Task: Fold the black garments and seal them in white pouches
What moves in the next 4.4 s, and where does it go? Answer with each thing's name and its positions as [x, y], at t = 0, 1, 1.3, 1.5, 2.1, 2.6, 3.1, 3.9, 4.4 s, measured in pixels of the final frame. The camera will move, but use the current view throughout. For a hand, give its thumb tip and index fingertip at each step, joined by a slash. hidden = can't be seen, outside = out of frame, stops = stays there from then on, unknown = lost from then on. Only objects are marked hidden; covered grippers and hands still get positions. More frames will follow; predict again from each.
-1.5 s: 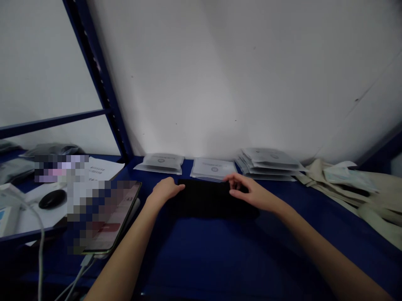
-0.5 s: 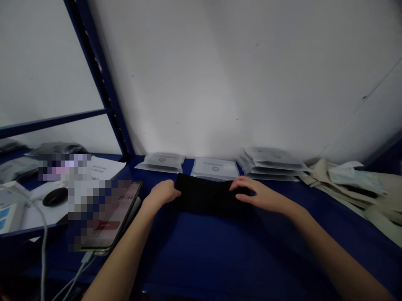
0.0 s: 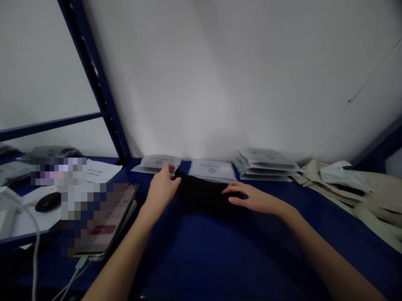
black garment: [207, 196] [219, 200] [221, 194] [227, 198] [227, 207] [225, 202] [224, 192] [222, 187] [219, 191]
left hand: [180, 178]/[176, 170] [242, 232]/[246, 221] [228, 224]/[234, 219] [217, 204]/[220, 201] [202, 194]/[202, 195] [202, 191]/[203, 190] [201, 189]/[202, 180] [198, 189]/[203, 177] [197, 193]/[202, 182]
right hand: [228, 200]/[221, 195] [232, 195]/[236, 200] [239, 196]/[241, 191] [234, 189]/[236, 192] [233, 187]/[243, 201] [230, 189]/[228, 185] [233, 186]/[226, 182] [229, 184]/[224, 171] [227, 190]/[216, 175]

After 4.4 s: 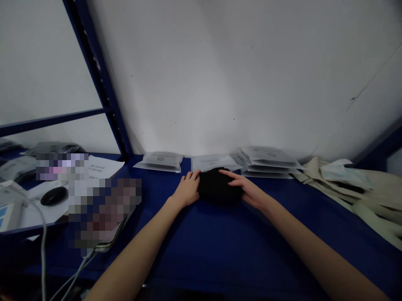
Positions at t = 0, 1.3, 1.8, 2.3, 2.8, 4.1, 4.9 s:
black garment: [220, 186] [224, 205] [223, 197] [220, 187] [212, 188] stops
left hand: [198, 189]/[204, 178] [199, 184]/[203, 177] [206, 178]/[210, 176] [203, 174]/[207, 180] [206, 174]/[207, 178] [200, 175]/[204, 176] [204, 178]/[209, 179]
right hand: [229, 186]/[218, 171] [233, 195]/[216, 185] [233, 193]/[217, 179] [229, 183]/[221, 171] [220, 187]/[219, 176] [220, 181]/[218, 174] [221, 200]/[207, 185]

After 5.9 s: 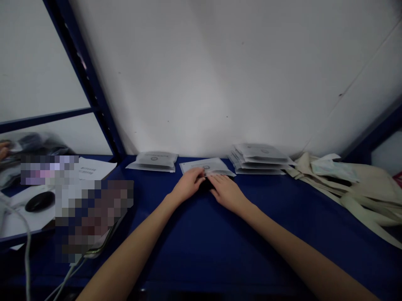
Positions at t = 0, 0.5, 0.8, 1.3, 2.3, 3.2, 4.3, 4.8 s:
black garment: [206, 185] [208, 183] [206, 180] [200, 177] [196, 175] [202, 176] stops
left hand: [203, 179]/[204, 179] [190, 181]/[192, 182] [190, 182]/[193, 181] [190, 181]/[194, 180] [188, 177]/[187, 174] [186, 176]/[185, 172] [191, 177]/[189, 184] [202, 179]/[198, 187]
right hand: [212, 189]/[204, 177] [203, 202]/[200, 186] [201, 195]/[199, 180] [198, 188]/[195, 175] [203, 187]/[198, 173] [206, 188]/[204, 179] [210, 186]/[211, 184] [201, 180]/[198, 190]

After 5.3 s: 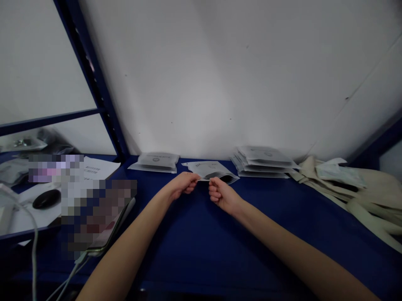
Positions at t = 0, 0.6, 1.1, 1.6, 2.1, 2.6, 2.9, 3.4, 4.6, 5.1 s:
frosted white pouch: [212, 171] [209, 167] [210, 170] [261, 149] stops
frosted white pouch: [156, 161] [156, 161] [156, 161] [156, 161] [156, 161] [159, 161] [187, 166] [196, 167] [205, 165] [205, 166]
left hand: [199, 179]/[193, 181] [186, 173]/[180, 174] [198, 183]/[193, 186] [199, 178]/[198, 186] [183, 172]/[182, 171] [183, 171]/[183, 169] [207, 177]/[209, 176] [207, 184]/[206, 180] [178, 170]/[177, 166] [188, 174]/[186, 172]
right hand: [209, 180]/[211, 183] [235, 167]/[237, 171] [225, 170]/[224, 171] [271, 157]/[269, 157] [224, 180]/[223, 185] [219, 183]/[220, 189] [214, 178]/[213, 187] [210, 184]/[212, 190] [231, 170]/[238, 175] [216, 182]/[212, 180]

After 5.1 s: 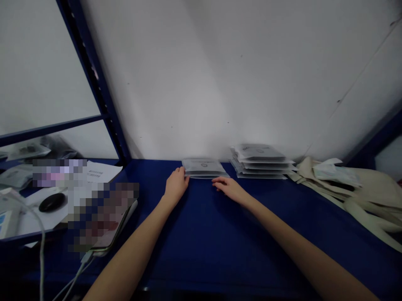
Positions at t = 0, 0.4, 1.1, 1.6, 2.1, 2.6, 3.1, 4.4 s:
frosted white pouch: [205, 168] [205, 168] [208, 168] [208, 169] [195, 168] [210, 169] stops
black garment: hidden [203, 173] [209, 174] [209, 175] [214, 174] [216, 171] [203, 200] [202, 224]
left hand: [188, 176]/[186, 174] [189, 174]/[188, 175] [195, 177]/[196, 174] [194, 177]/[195, 175] [192, 176]/[194, 175] [201, 164]/[207, 170] [198, 157]/[200, 160] [187, 182]/[198, 176]
right hand: [216, 183]/[211, 181] [208, 187]/[207, 180] [214, 183]/[210, 178] [213, 184]/[209, 180] [221, 171]/[217, 163] [227, 168]/[227, 165] [222, 178]/[218, 178] [212, 192]/[205, 190]

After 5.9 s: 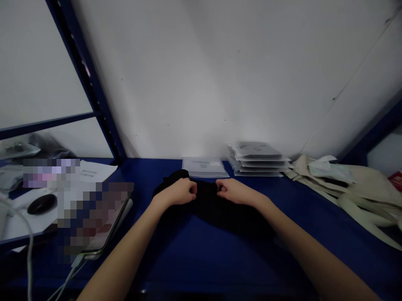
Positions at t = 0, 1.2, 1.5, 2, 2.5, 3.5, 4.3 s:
black garment: [212, 205] [199, 212] [202, 221] [204, 220] [208, 219] [207, 216] [207, 216]
left hand: [198, 196]/[196, 199] [176, 181]/[182, 178] [179, 181]/[174, 179] [176, 168]/[170, 177] [178, 184]/[177, 181] [175, 182]/[176, 176] [167, 193]/[167, 199]
right hand: [219, 195]/[219, 194] [211, 218]/[211, 230] [215, 202]/[218, 202] [233, 204]/[235, 195] [238, 202]/[241, 194] stops

